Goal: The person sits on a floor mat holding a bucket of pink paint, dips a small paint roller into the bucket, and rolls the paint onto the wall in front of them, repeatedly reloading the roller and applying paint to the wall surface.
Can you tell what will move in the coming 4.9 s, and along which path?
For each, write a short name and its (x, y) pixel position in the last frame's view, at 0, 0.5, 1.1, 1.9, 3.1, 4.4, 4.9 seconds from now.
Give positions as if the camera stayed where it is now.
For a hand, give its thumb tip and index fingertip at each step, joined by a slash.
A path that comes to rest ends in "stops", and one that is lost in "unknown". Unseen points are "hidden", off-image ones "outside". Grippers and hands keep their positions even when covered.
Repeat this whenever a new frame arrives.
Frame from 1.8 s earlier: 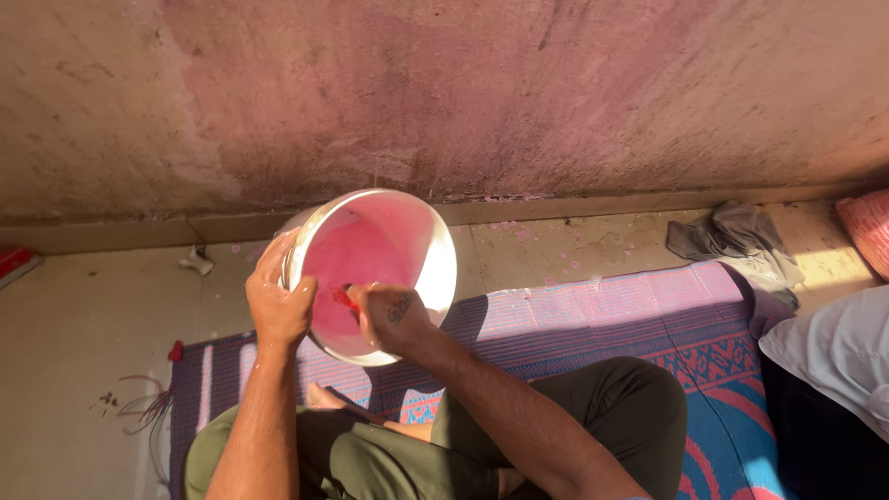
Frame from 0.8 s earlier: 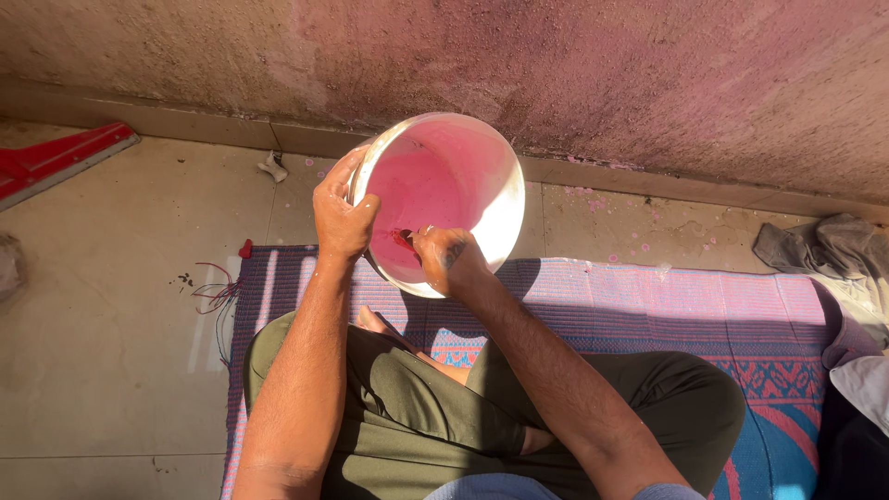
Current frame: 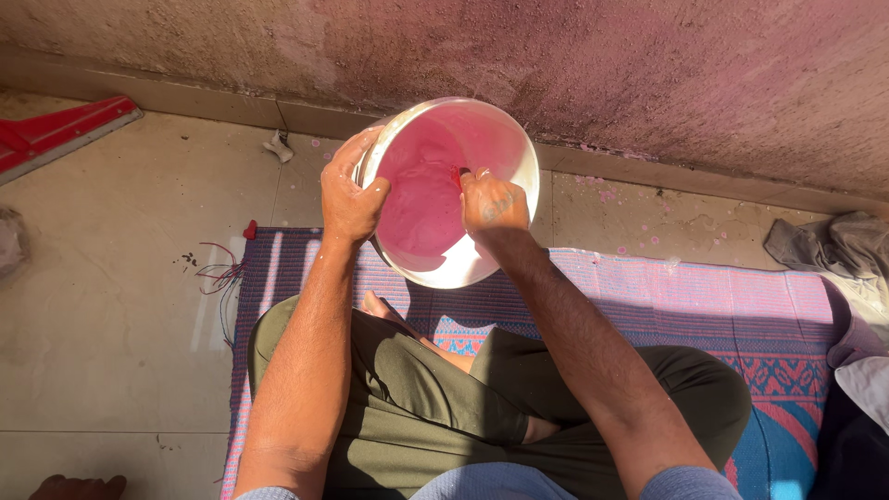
white paint bucket: (449, 192) (458, 202) (457, 199) (446, 184) (442, 181) (441, 180) (431, 174)
small red-handled paint roller: (463, 175) (446, 224) (436, 209) (473, 200) (420, 196) (412, 186) (411, 206)
left hand: (380, 183)/(383, 135) (394, 189)/(398, 138) (395, 185)/(395, 137) (376, 181)/(382, 129) (366, 177)/(373, 127) (366, 177)/(371, 125) (352, 170)/(353, 133)
right hand: (466, 193)/(468, 174) (450, 238)/(452, 236) (450, 212)/(446, 211) (517, 216)/(496, 216) (433, 228)/(432, 223) (421, 213)/(420, 220) (422, 239)/(436, 210)

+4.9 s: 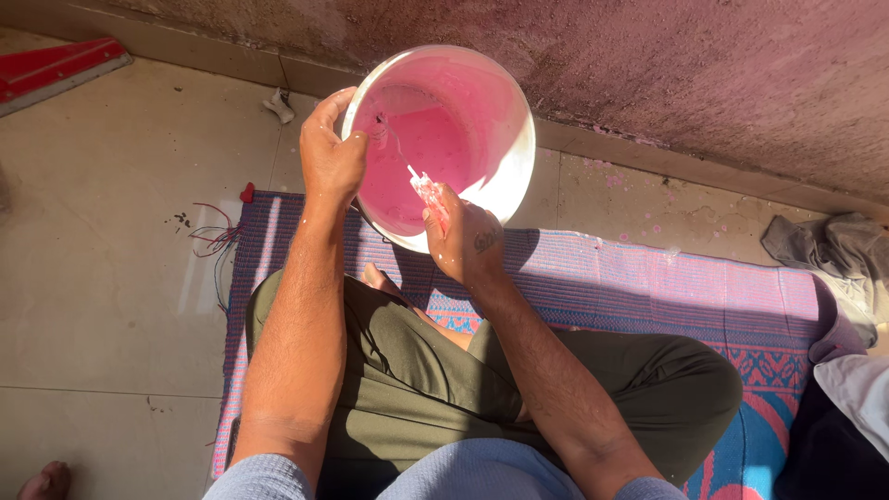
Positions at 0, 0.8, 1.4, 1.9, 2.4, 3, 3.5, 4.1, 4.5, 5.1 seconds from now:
white paint bucket: (439, 146) (372, 131) (361, 122) (385, 122) (385, 119) (388, 121) (387, 120) (389, 123) stops
small red-handled paint roller: (417, 178) (365, 170) (358, 145) (373, 158) (435, 140) (458, 149) (491, 145) (495, 155) (490, 155) (507, 158)
left hand: (358, 135)/(360, 96) (285, 140)/(289, 112) (282, 134)/(280, 119) (300, 133)/(294, 92) (302, 129)/(301, 89) (306, 128)/(305, 89) stops
right hand: (426, 213)/(441, 184) (393, 201)/(393, 170) (385, 170)/(385, 150) (402, 187)/(398, 160) (460, 171)/(457, 134) (483, 175)/(479, 148) (519, 170)/(517, 143) (528, 180)/(519, 155) (518, 185)/(521, 151) (534, 167)/(534, 166)

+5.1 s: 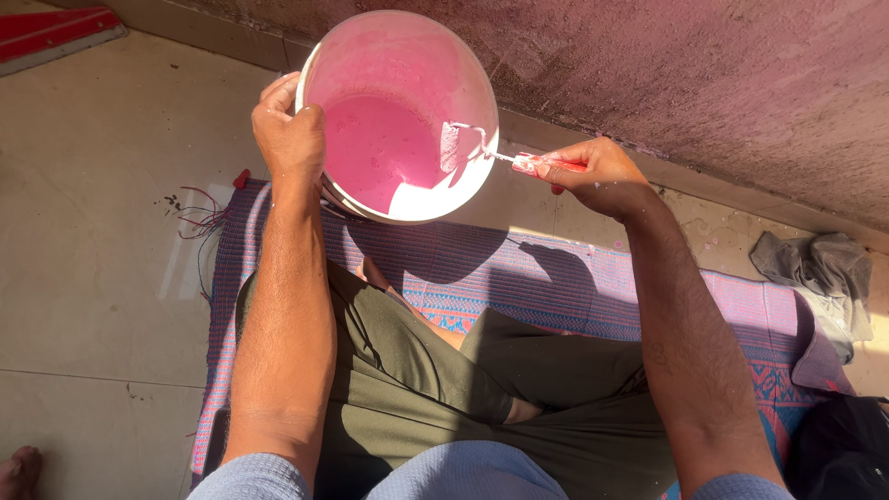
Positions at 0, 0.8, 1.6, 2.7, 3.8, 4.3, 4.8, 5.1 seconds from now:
small red-handled paint roller: (510, 158) (517, 163) (514, 160) (502, 164) (518, 145) (503, 164) (494, 149) (505, 140)
right hand: (537, 169)/(536, 168) (558, 157)/(552, 177) (548, 166)/(548, 179) (530, 204)/(528, 172) (546, 190)/(549, 153) (532, 212)/(537, 178) (518, 195)/(527, 155) (526, 182)/(533, 143)

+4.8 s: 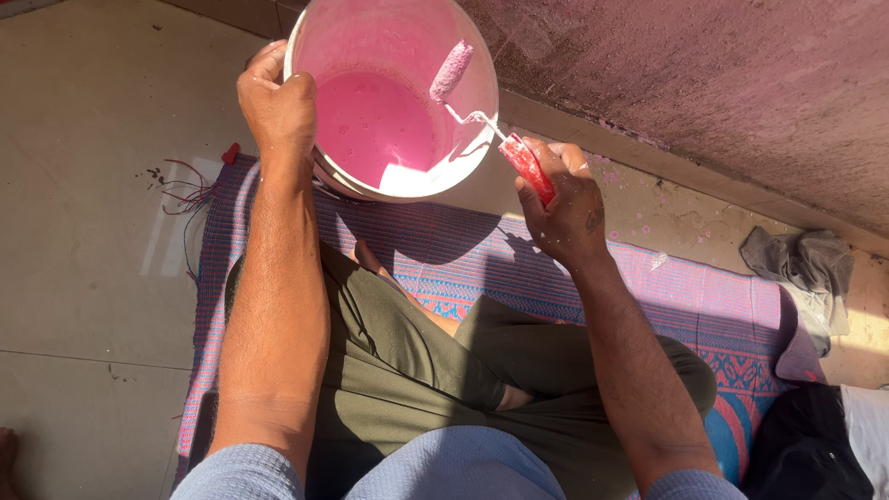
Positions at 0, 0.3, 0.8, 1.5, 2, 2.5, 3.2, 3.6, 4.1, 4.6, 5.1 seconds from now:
white paint bucket: (392, 93) (392, 92) (390, 97) (388, 96) (385, 94) (382, 98) (379, 97) (391, 95) (406, 100) stops
small red-handled paint roller: (497, 132) (508, 123) (510, 139) (510, 128) (502, 122) (507, 121) (553, 106) (587, 83) (561, 83) (530, 86) (528, 115)
left hand: (304, 86)/(306, 48) (304, 84)/(305, 46) (300, 87)/(307, 48) (299, 90)/(308, 53) (296, 89)/(306, 49) (291, 86)/(297, 47) (289, 84)/(301, 64) (304, 83)/(312, 48) (322, 88)/(322, 48) stops
right hand: (520, 181)/(531, 140) (528, 168)/(537, 128) (525, 178)/(530, 144) (523, 172)/(527, 142) (514, 159)/(521, 134) (533, 141)/(535, 130) (597, 133)/(597, 101) (663, 86)/(652, 65) (637, 69)/(609, 58) (599, 76)/(577, 63) (581, 104)/(567, 92)

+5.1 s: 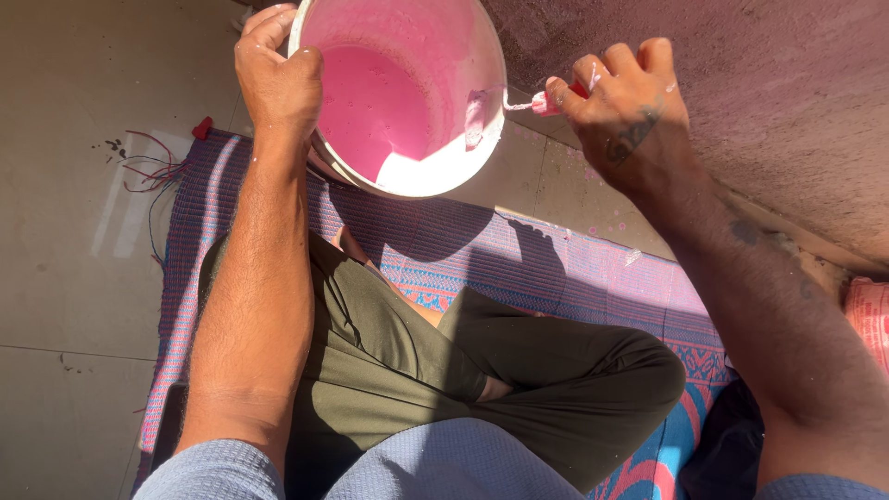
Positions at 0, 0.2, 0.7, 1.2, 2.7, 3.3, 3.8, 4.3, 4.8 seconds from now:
white paint bucket: (397, 87) (398, 89) (402, 90) (406, 91) (411, 95) (414, 99) (420, 101) stops
small red-handled paint roller: (522, 106) (506, 110) (529, 115) (510, 128) (496, 132) (482, 136) (492, 151) (504, 130) (487, 136)
left hand: (309, 61)/(313, 19) (307, 60)/(311, 16) (311, 61)/(315, 18) (318, 62)/(320, 18) (324, 62)/(321, 18) (330, 65)/(326, 23) (333, 65)/(329, 22) stops
right hand: (576, 98)/(562, 85) (557, 100)/(544, 90) (575, 132)/(556, 112) (546, 156)/(547, 120) (542, 142)/(534, 119) (518, 152)/(519, 129) (526, 155)/(522, 136) (549, 138)/(530, 132) (505, 143)/(509, 151)

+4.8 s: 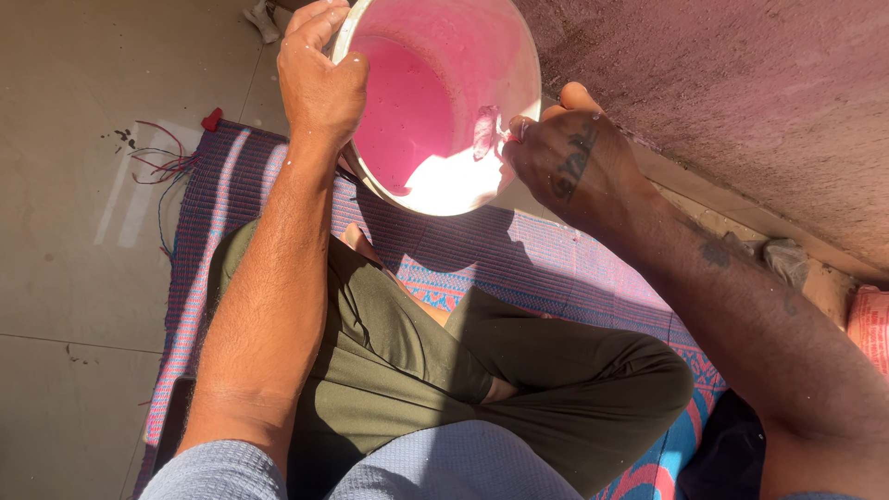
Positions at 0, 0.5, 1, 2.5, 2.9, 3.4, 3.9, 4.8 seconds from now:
white paint bucket: (436, 101) (436, 101) (439, 104) (442, 106) (441, 104) (445, 109) (456, 115) (474, 131)
small red-handled paint roller: (501, 135) (504, 144) (441, 162) (400, 112) (416, 152) (440, 147) (453, 110) (410, 158)
left hand: (351, 62)/(350, 14) (352, 60)/(349, 14) (354, 62)/(353, 16) (356, 63)/(355, 15) (355, 63)/(353, 16) (360, 66)/(361, 18) (376, 75)/(378, 20) (408, 89)/(415, 38)
right hand: (520, 143)/(523, 151) (540, 149)/(532, 157) (441, 185)/(451, 155) (406, 130)/(406, 121) (420, 164)/(420, 157) (458, 155)/(455, 139) (453, 121)/(465, 116) (407, 166)/(415, 164)

